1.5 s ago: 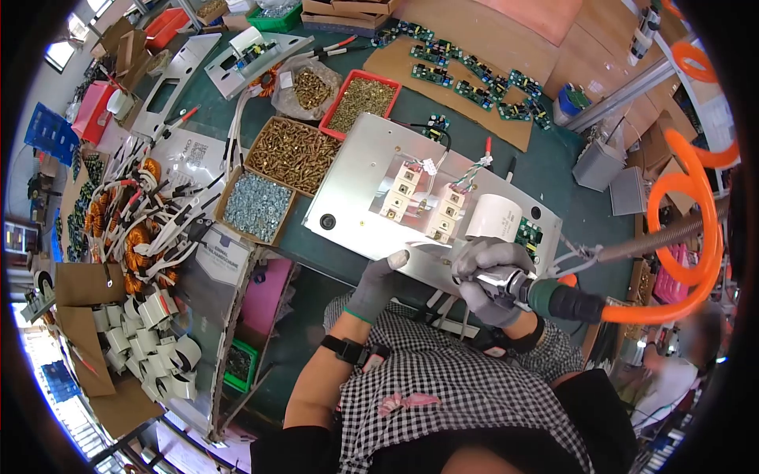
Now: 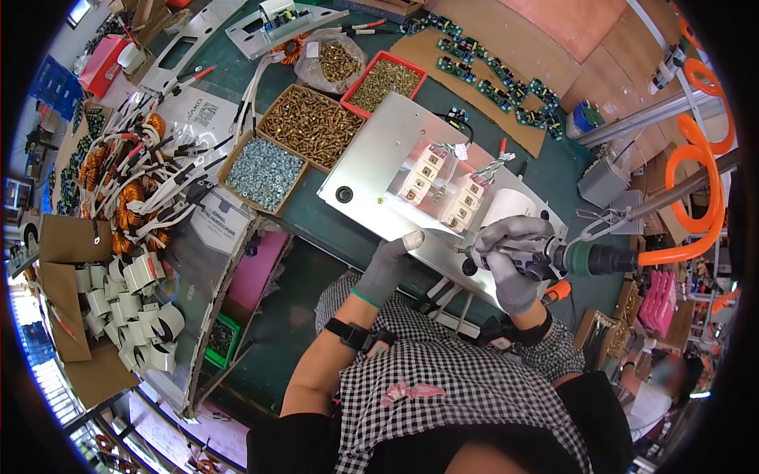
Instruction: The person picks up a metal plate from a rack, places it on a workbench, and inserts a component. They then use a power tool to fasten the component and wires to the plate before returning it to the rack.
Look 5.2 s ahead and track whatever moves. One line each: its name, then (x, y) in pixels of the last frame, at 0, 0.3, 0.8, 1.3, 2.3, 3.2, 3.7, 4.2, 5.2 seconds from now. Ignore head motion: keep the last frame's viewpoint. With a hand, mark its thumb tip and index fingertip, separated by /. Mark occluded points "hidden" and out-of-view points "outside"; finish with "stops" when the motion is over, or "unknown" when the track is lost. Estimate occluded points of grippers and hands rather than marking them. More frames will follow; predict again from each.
pneumatic screwdriver with green collar: (548, 256) (547, 240) (540, 207) (537, 202) (557, 173) (582, 136) (575, 141) (623, 130) (476, 138)
metal plate assembly with power modules and copper coil: (441, 199) (458, 206) stops
left hand: (417, 233)/(428, 221) (474, 284)/(474, 258) (541, 268)/(562, 251) (554, 271)/(579, 257) (565, 224)/(575, 201) (574, 165)/(589, 155) (570, 172)/(584, 162) (603, 172)/(619, 164) (444, 176)/(469, 158)
right hand: (490, 250)/(514, 225) (491, 238)/(514, 209) (465, 247)/(482, 213) (464, 242)/(478, 206) (485, 203)/(499, 159) (517, 155)/(533, 129) (512, 163)/(526, 136) (544, 145)/(563, 112) (397, 172)/(412, 139)

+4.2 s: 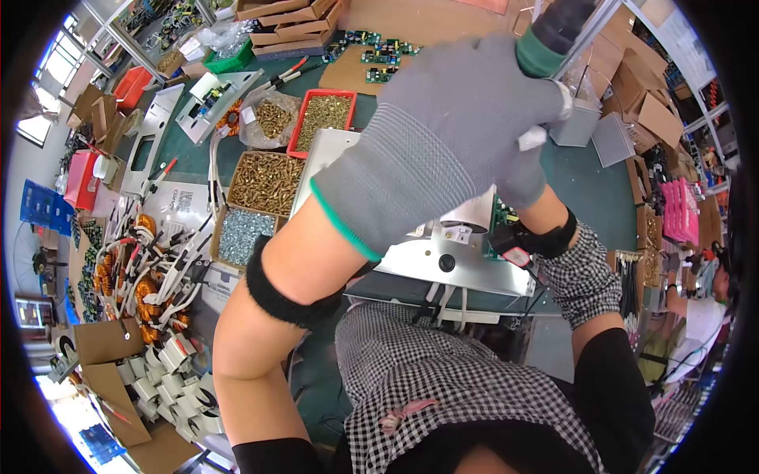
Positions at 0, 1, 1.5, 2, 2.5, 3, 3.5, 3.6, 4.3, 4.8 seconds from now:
pneumatic screwdriver with green collar: (534, 65) (368, 159) (362, 169) (423, 182) (517, 231) (527, 231) (462, 272) (397, 302) (408, 303) (493, 301)
metal plate assembly with power modules and copper coil: (415, 231) (415, 231) (415, 231) (415, 231) (409, 209) (409, 206) (369, 218) stops
left hand: (516, 133)/(535, 112) (328, 220)/(342, 194) (329, 228)/(343, 203) (330, 281)/(337, 244) (387, 260)/(410, 246) (387, 257)/(405, 242) (372, 284)/(407, 281) (349, 299)/(381, 291) (291, 343)/(307, 339) (241, 154)/(249, 148)
right hand: (455, 128)/(464, 81) (332, 212)/(332, 176) (331, 215)/(330, 182) (349, 213)/(363, 161) (456, 234)/(480, 197) (470, 233)/(496, 195) (412, 290)/(424, 232) (375, 311)/(378, 253) (395, 318)/(397, 248) (542, 293)/(477, 263)

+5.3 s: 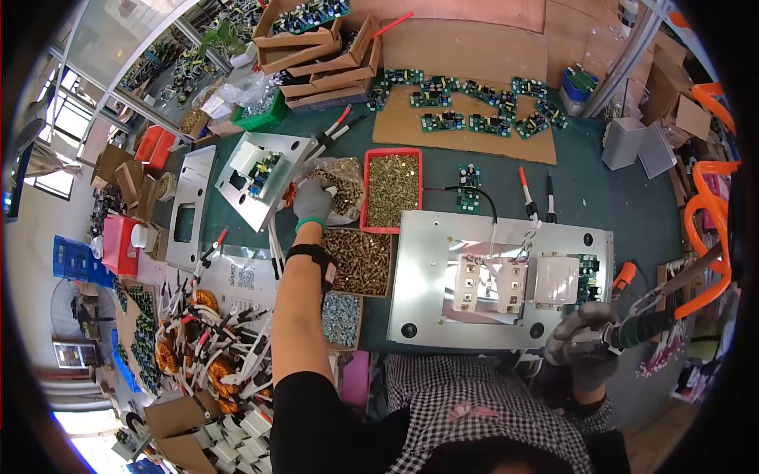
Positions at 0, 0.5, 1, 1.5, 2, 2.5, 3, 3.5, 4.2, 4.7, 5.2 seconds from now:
pneumatic screwdriver with green collar: (599, 344) (622, 388) (615, 424) (614, 360) (596, 353) (590, 359) (587, 360) (491, 358) (469, 368) (471, 373) (612, 224)
metal plate assembly with power modules and copper coil: (500, 284) (500, 284) (500, 284) (503, 297) (502, 291) (499, 288) (494, 287) (471, 291) (463, 292) (464, 295) (496, 287)
left hand: (327, 191)/(327, 185) (436, 305)/(439, 289) (499, 374)/(509, 362) (481, 350)/(506, 333) (484, 333)/(501, 313) (484, 332)/(500, 310) (483, 331)/(499, 314) (460, 340)/(468, 310) (461, 340)/(466, 315) (460, 340)/(467, 319) (469, 337)/(471, 323)
right hand: (611, 345)/(584, 310) (598, 398)/(614, 347) (602, 441)/(628, 404) (578, 354)/(597, 327) (550, 338)/(572, 321) (554, 345)/(573, 330) (559, 353)/(574, 327) (456, 359)/(457, 336) (442, 372)/(443, 339) (447, 363)/(451, 340) (580, 226)/(591, 193)

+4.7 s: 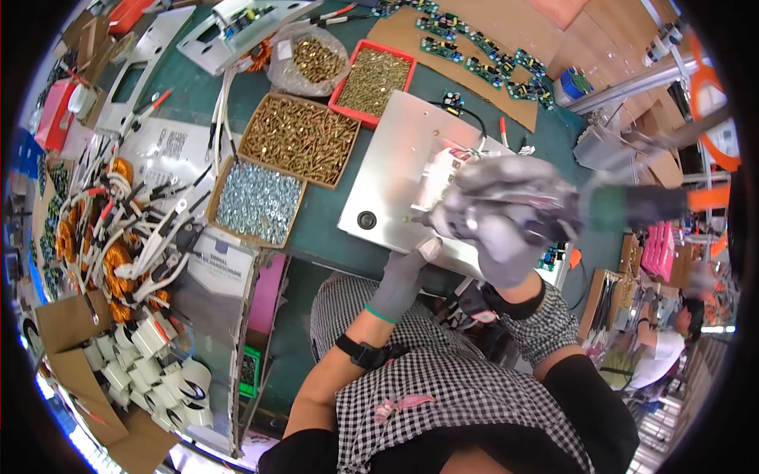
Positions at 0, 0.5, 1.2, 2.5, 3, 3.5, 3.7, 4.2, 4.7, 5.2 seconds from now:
pneumatic screwdriver with green collar: (540, 213) (616, 157) (625, 156) (539, 71) (564, 59) (603, 136) hidden hidden hidden hidden
metal plate assembly with power modules and copper coil: (448, 190) (521, 178) (538, 183) (503, 150) (532, 186) (494, 309) (409, 452) outside hidden hidden
left hand: (434, 242)/(438, 225) (434, 248)/(431, 239) (435, 248)/(434, 232) (444, 246)/(449, 244) (442, 253)/(447, 249) (415, 318)/(432, 298) (358, 409)/(364, 375) outside outside unknown
right hand: (484, 216)/(521, 159) (587, 148)/(602, 126) (592, 153)/(605, 127) (491, 72)/(502, 45) (543, 75)/(542, 56) (567, 194)/(557, 180) (555, 324)/(545, 293) outside unknown

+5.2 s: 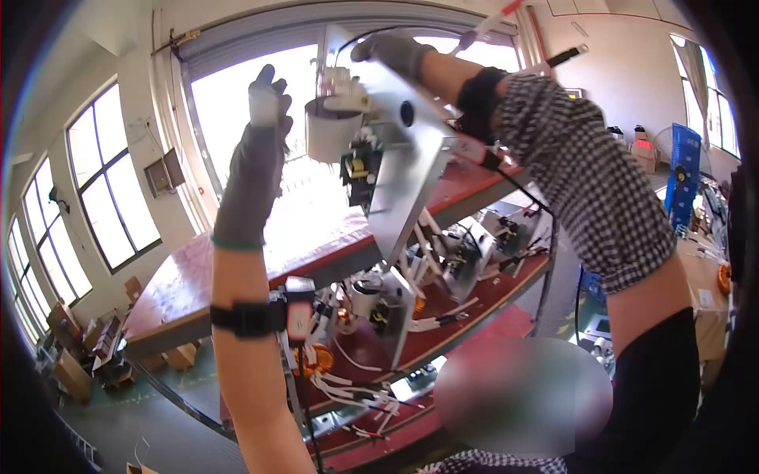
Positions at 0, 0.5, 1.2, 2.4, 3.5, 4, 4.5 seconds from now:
metal plate assembly with power modules and copper coil: (391, 142) (353, 170) (355, 153) (377, 141) (368, 143) (370, 143) hidden
left hand: (289, 94)/(286, 87) (358, 144)/(333, 111) (354, 125)/(352, 98) (376, 135)/(374, 115) (411, 161)/(399, 152) (404, 177)/(406, 165) (603, 152)/(609, 154)
right hand: (348, 63)/(349, 62) (400, 192)/(379, 167) (404, 139)/(401, 149) (448, 101)/(451, 79) (589, 225)/(582, 194) (611, 238)/(608, 215) (660, 363)/(665, 345)

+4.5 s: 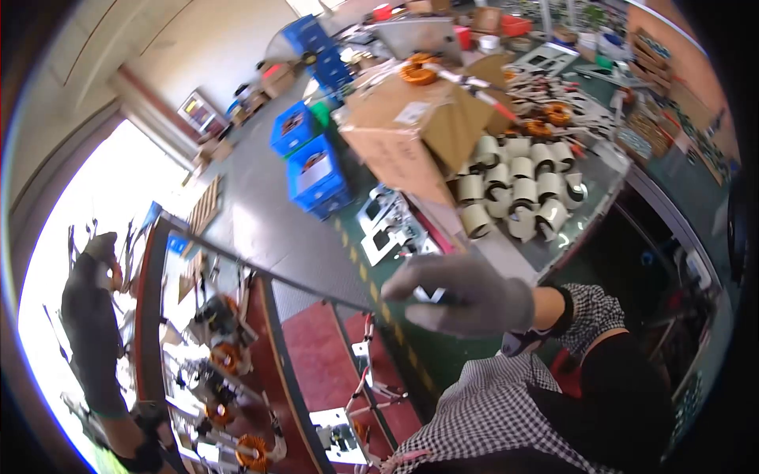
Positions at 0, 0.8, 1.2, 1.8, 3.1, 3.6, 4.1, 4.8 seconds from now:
metal plate with rectangular cutout, capacitor and circuit board: (362, 359) (362, 359) (362, 359) (367, 434) (643, 222) (703, 185) stops
left hand: (103, 271)/(111, 255) (544, 269)/(544, 268) (463, 347)/(469, 350) (419, 463)/(425, 458) (627, 262)/(620, 249) (710, 186)/(707, 188) (708, 185)/(708, 196) (712, 182)/(704, 186)
right hand: (419, 312)/(395, 297) (592, 249)/(584, 251) (522, 314)/(512, 318) (354, 435)/(354, 434) unknown

